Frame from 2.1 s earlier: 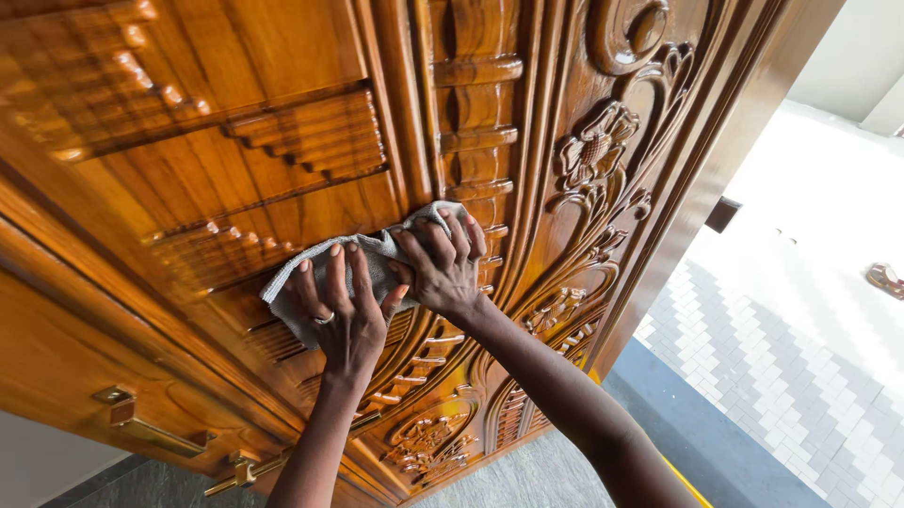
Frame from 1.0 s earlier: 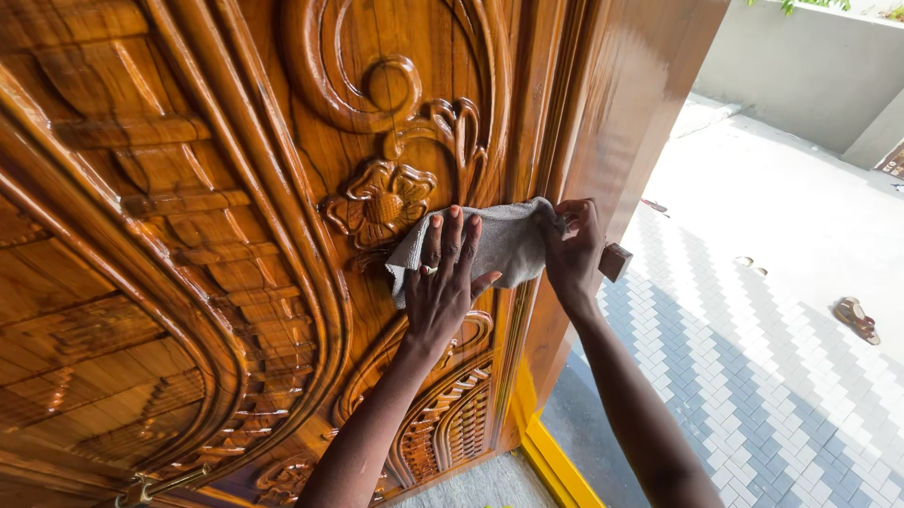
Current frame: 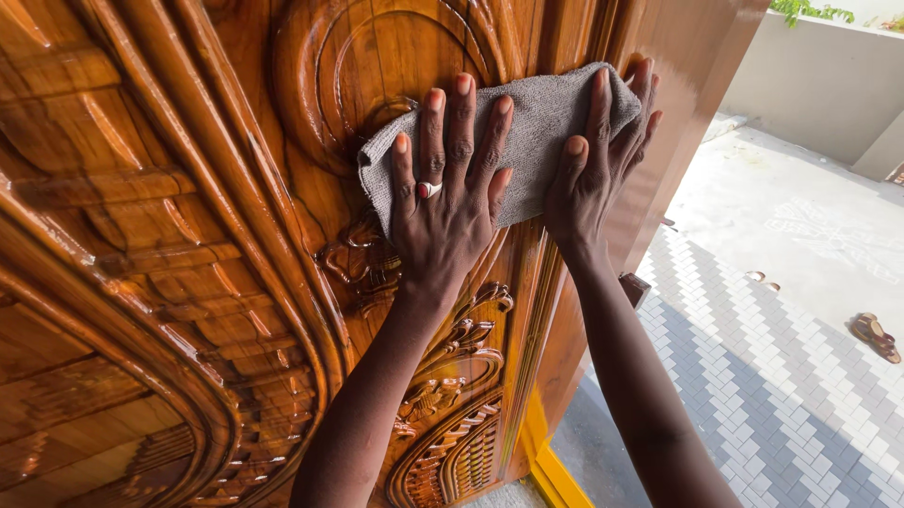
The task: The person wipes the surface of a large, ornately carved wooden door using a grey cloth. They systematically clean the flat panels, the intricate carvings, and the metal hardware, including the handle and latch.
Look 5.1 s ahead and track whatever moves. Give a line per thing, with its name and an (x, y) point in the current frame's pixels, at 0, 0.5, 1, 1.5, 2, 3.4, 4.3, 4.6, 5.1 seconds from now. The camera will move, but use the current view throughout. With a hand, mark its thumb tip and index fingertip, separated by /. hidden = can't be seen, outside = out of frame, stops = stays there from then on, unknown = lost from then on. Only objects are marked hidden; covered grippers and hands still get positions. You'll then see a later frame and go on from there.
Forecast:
grey cloth: (501, 148) (498, 271) (438, 346) (385, 324) (449, 277) (318, 363) outside outside (125, 344)
left hand: (509, 160)/(497, 103) (499, 285)/(489, 250) (440, 361)/(415, 340) (384, 371)/(331, 363) (442, 317)/(414, 296) (269, 428)/(268, 408) outside outside (122, 409)/(59, 376)
right hand: (576, 142)/(603, 74) (547, 259)/(566, 231) (455, 355)/(486, 320) (358, 367)/(365, 322) (452, 282)/(492, 245) (283, 392)/(305, 352) outside outside (139, 362)/(167, 303)

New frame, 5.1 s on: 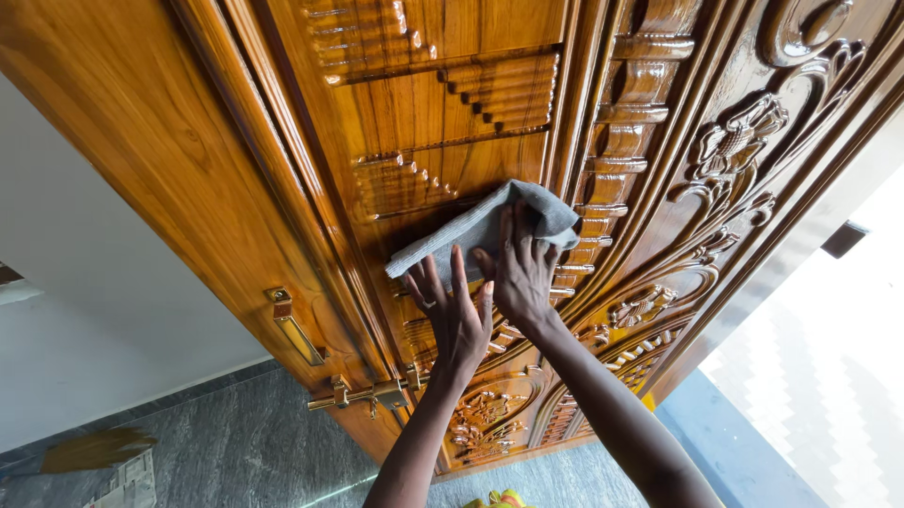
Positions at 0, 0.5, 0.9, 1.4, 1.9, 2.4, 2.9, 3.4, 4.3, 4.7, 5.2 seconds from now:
grey cloth: (483, 233) (413, 197) (272, 185) (219, 268) (319, 245) (486, 196) (588, 196) (754, 184) (785, 147) (725, 217) (699, 290)
left hand: (487, 282)/(450, 249) (413, 203)/(352, 174) (239, 192)/(172, 151) (190, 264)/(118, 251) (298, 246)/(230, 223) (496, 193)/(444, 154) (623, 179)/(588, 144) (743, 174)/(730, 133) (807, 148)/(806, 105) (736, 232)/(735, 201) (690, 304)/(682, 277)
right hand: (475, 253)/(507, 206) (425, 213)/(428, 169) (291, 226)/(276, 173) (249, 286)/(206, 250) (332, 257)/(313, 214) (511, 209)/(522, 152) (651, 206)/(654, 169) (832, 178)/(847, 138) (845, 134)/(894, 87) (766, 217)/(813, 185) (719, 286)/(771, 264)

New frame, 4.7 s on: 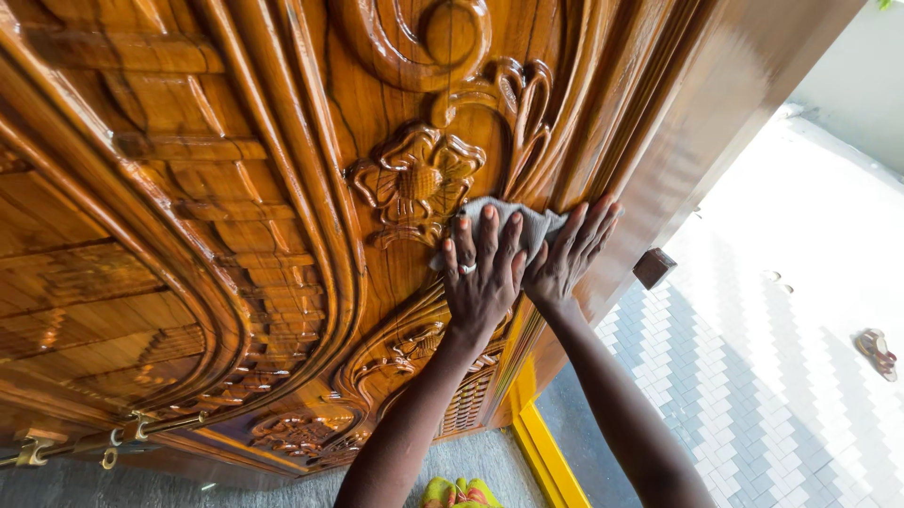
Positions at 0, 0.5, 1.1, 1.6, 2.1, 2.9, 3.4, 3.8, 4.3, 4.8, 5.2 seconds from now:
grey cloth: (501, 234) (504, 307) (431, 310) (333, 294) (102, 324) (59, 352) (14, 290) (121, 243) (111, 250) outside outside
left hand: (519, 252)/(512, 217) (499, 320)/(488, 292) (407, 325)/(375, 298) (307, 324)/(262, 303) (92, 402)/(29, 387) (59, 396)/(20, 372) (66, 356)/outside (162, 278)/(119, 231) (172, 261)/(149, 221) (5, 267)/outside outside
right hand: (542, 239)/(586, 208) (524, 305)/(575, 286) (425, 328)/(452, 296) (307, 304)/(320, 266) (107, 347)/(60, 327) (102, 378)/(47, 364) (24, 317)/outside (150, 244)/(171, 197) (128, 258)/(120, 252) (23, 231)/(48, 233) outside

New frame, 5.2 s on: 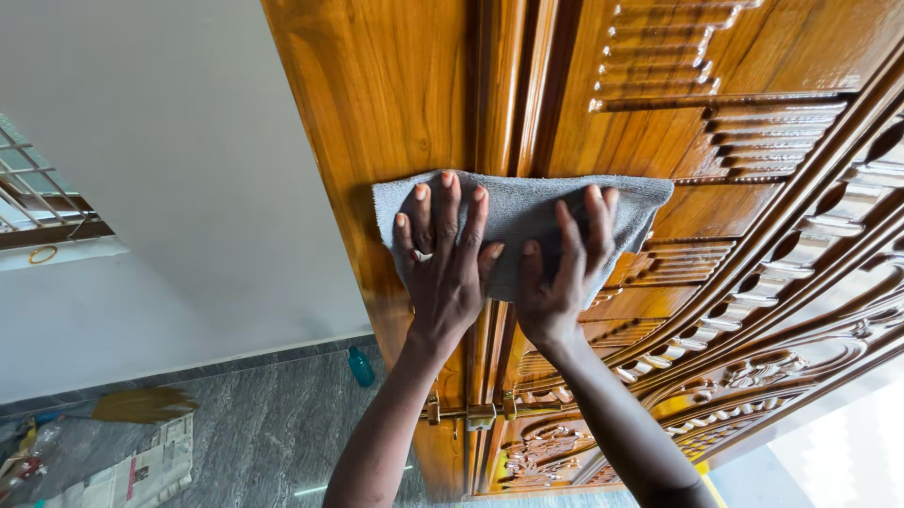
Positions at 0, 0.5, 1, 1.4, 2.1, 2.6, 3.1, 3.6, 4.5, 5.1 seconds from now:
grey cloth: (516, 233) (463, 195) (468, 239) (468, 253) (471, 256) (538, 244) (687, 229) (857, 233) outside outside
left hand: (501, 240)/(479, 186) (438, 195)/(416, 139) (443, 251)/(427, 205) (442, 262)/(426, 218) (452, 266)/(436, 221) (532, 262)/(505, 211) (694, 234)/(683, 181) (864, 240)/(878, 191) outside outside
right hand: (536, 240)/(563, 205) (453, 200)/(484, 148) (461, 240)/(490, 200) (462, 252)/(490, 213) (471, 259)/(500, 223) (555, 248)/(607, 202) (719, 229)/(788, 179) outside outside outside

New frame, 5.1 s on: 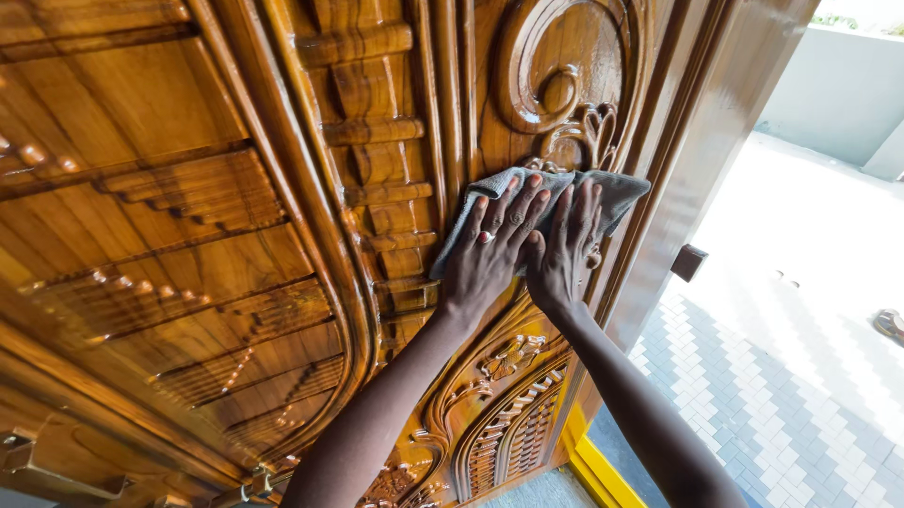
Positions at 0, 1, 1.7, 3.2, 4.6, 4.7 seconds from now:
grey cloth: (537, 214) (151, 356) (250, 395) (183, 409) (293, 333) (307, 324)
left hand: (520, 231)/(546, 192) (99, 401)/(76, 365) (247, 439)/(190, 411) (209, 444)/(132, 451) (283, 369)/(246, 332) (302, 357)/(267, 319)
right hand: (533, 229)/(569, 188) (116, 403)/(68, 364) (270, 411)/(263, 371) (176, 439)/(142, 419) (296, 347)/(327, 296) (321, 335)/(347, 291)

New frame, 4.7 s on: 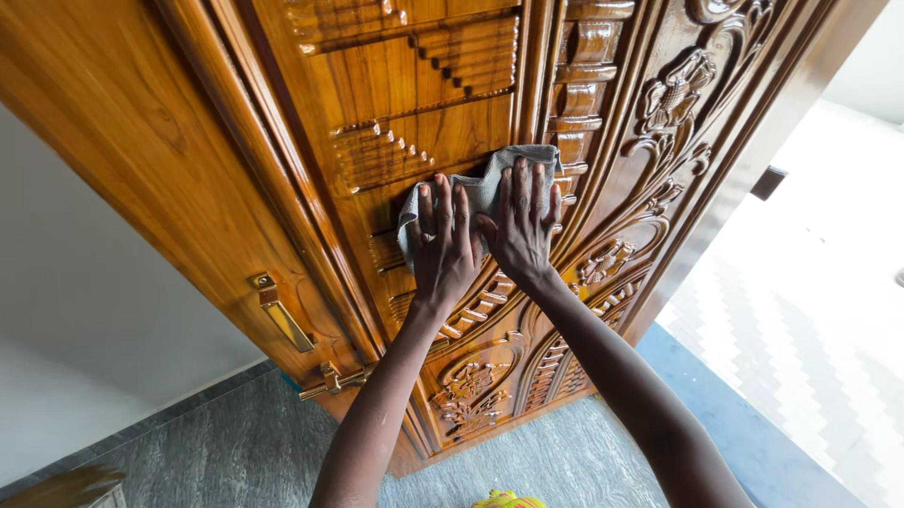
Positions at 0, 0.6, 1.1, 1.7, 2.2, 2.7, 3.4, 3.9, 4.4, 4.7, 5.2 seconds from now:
grey cloth: (477, 200) (425, 168) (427, 224) (432, 254) (441, 303) (485, 225) (588, 144) (689, 135) (693, 139) (704, 144) (695, 136)
left hand: (474, 229)/(455, 188) (424, 181)/(398, 140) (428, 240)/(404, 206) (434, 271)/(410, 245) (447, 318)/(427, 292) (481, 249)/(462, 217) (596, 169)/(589, 127) (696, 149)/(715, 105) (689, 146)/(694, 108) (689, 141)/(700, 105) (686, 140)/(679, 101)
right hand: (479, 216)/(510, 175) (439, 177)/(468, 128) (444, 233)/(465, 189) (443, 268)/(463, 230) (454, 320)/(478, 283) (484, 226)/(529, 188) (602, 149)/(636, 100) (717, 125)/(757, 86) (724, 123)/(758, 93) (766, 118)/(779, 105) (735, 111)/(769, 83)

